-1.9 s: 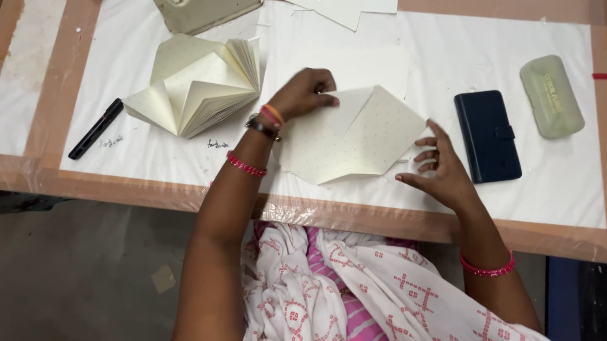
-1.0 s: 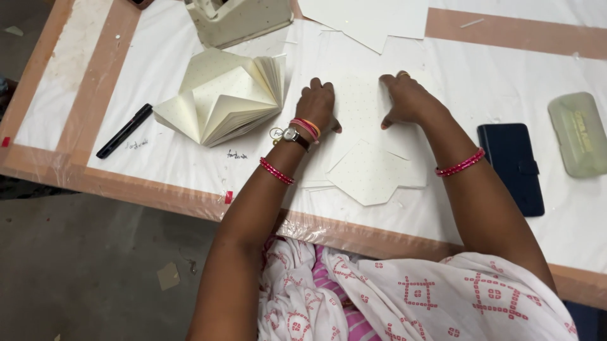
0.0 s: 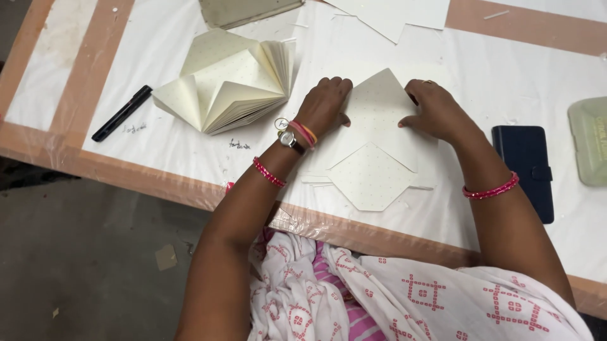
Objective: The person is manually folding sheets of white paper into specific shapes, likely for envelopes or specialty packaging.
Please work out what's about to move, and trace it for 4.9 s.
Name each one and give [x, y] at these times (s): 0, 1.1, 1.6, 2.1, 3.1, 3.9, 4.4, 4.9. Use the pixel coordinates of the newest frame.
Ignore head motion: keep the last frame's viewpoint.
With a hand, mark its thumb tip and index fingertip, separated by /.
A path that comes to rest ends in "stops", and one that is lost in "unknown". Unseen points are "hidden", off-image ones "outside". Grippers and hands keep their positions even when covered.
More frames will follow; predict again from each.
cream dotted paper envelope blank: [376, 142] [377, 139] [376, 137] [377, 141] [388, 157] [374, 154] [371, 151] [381, 149]
left hand: [347, 126]/[347, 96] [349, 117]/[348, 97] [347, 118]/[344, 93] [339, 122]/[343, 97] [394, 149]/[384, 111] [373, 143]/[355, 104] [360, 137]/[341, 101] [402, 136]/[391, 106]
right hand: [400, 128]/[409, 103] [402, 131]/[418, 90] [399, 130]/[413, 100] [401, 134]/[415, 104] [405, 152]/[406, 116] [369, 140]/[392, 106] [342, 133]/[366, 101] [394, 128]/[411, 107]

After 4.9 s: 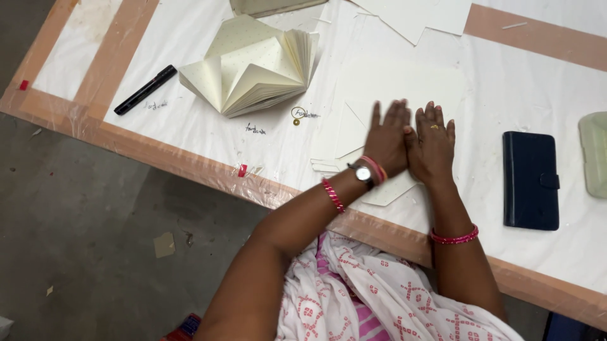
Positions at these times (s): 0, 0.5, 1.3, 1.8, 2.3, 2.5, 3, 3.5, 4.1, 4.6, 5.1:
cream dotted paper envelope blank: [389, 149] [386, 151] [388, 149] [408, 109] [400, 132] [395, 128] [392, 126] [388, 129] [389, 128] [387, 134] [387, 143]
left hand: [411, 138]/[401, 107] [389, 141]/[362, 100] [370, 141]/[367, 104] [366, 120]/[358, 111] [362, 159]/[363, 112] [364, 153]/[357, 95] [382, 145]/[363, 89] [368, 136]/[358, 102] [369, 142]/[372, 76] [369, 142]/[385, 81] [369, 141]/[378, 105]
right hand: [404, 128]/[421, 109] [394, 134]/[427, 114] [390, 141]/[423, 117] [459, 133]/[453, 110] [412, 124]/[423, 107] [410, 120]/[424, 83] [403, 144]/[429, 71] [397, 147]/[414, 81] [397, 148]/[425, 73] [403, 144]/[433, 91] [404, 144]/[424, 121]

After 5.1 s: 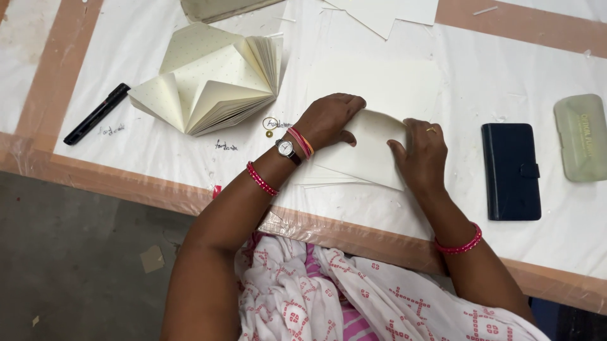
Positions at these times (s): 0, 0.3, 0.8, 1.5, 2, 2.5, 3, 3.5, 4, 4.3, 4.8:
left hand: [353, 145]/[360, 109] [353, 144]/[364, 109] [371, 161]/[381, 120] [396, 147]/[394, 115] [361, 138]/[346, 104] [363, 138]/[345, 105] [383, 144]/[362, 109] [389, 153]/[373, 114] [376, 143]/[349, 104] [386, 144]/[368, 109] [389, 145]/[368, 110]
right hand: [389, 146]/[407, 121] [391, 143]/[408, 120] [385, 155]/[386, 127] [402, 149]/[406, 121] [388, 155]/[400, 125] [354, 146]/[378, 113] [387, 151]/[415, 123] [394, 153]/[414, 126] [382, 154]/[408, 127] [388, 154]/[406, 127] [391, 154]/[410, 127]

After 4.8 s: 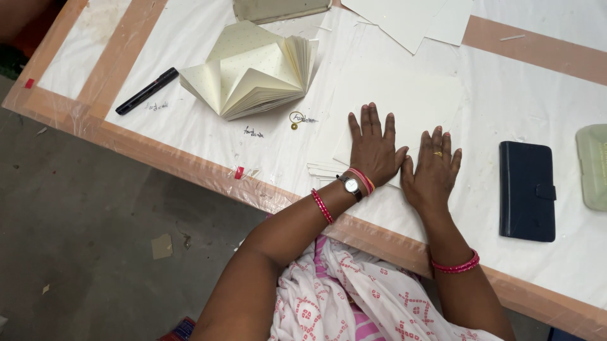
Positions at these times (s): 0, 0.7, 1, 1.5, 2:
left hand: [406, 149]/[388, 113] [410, 154]/[416, 128] [407, 150]/[401, 122] [385, 140]/[364, 107] [382, 136]/[357, 104]

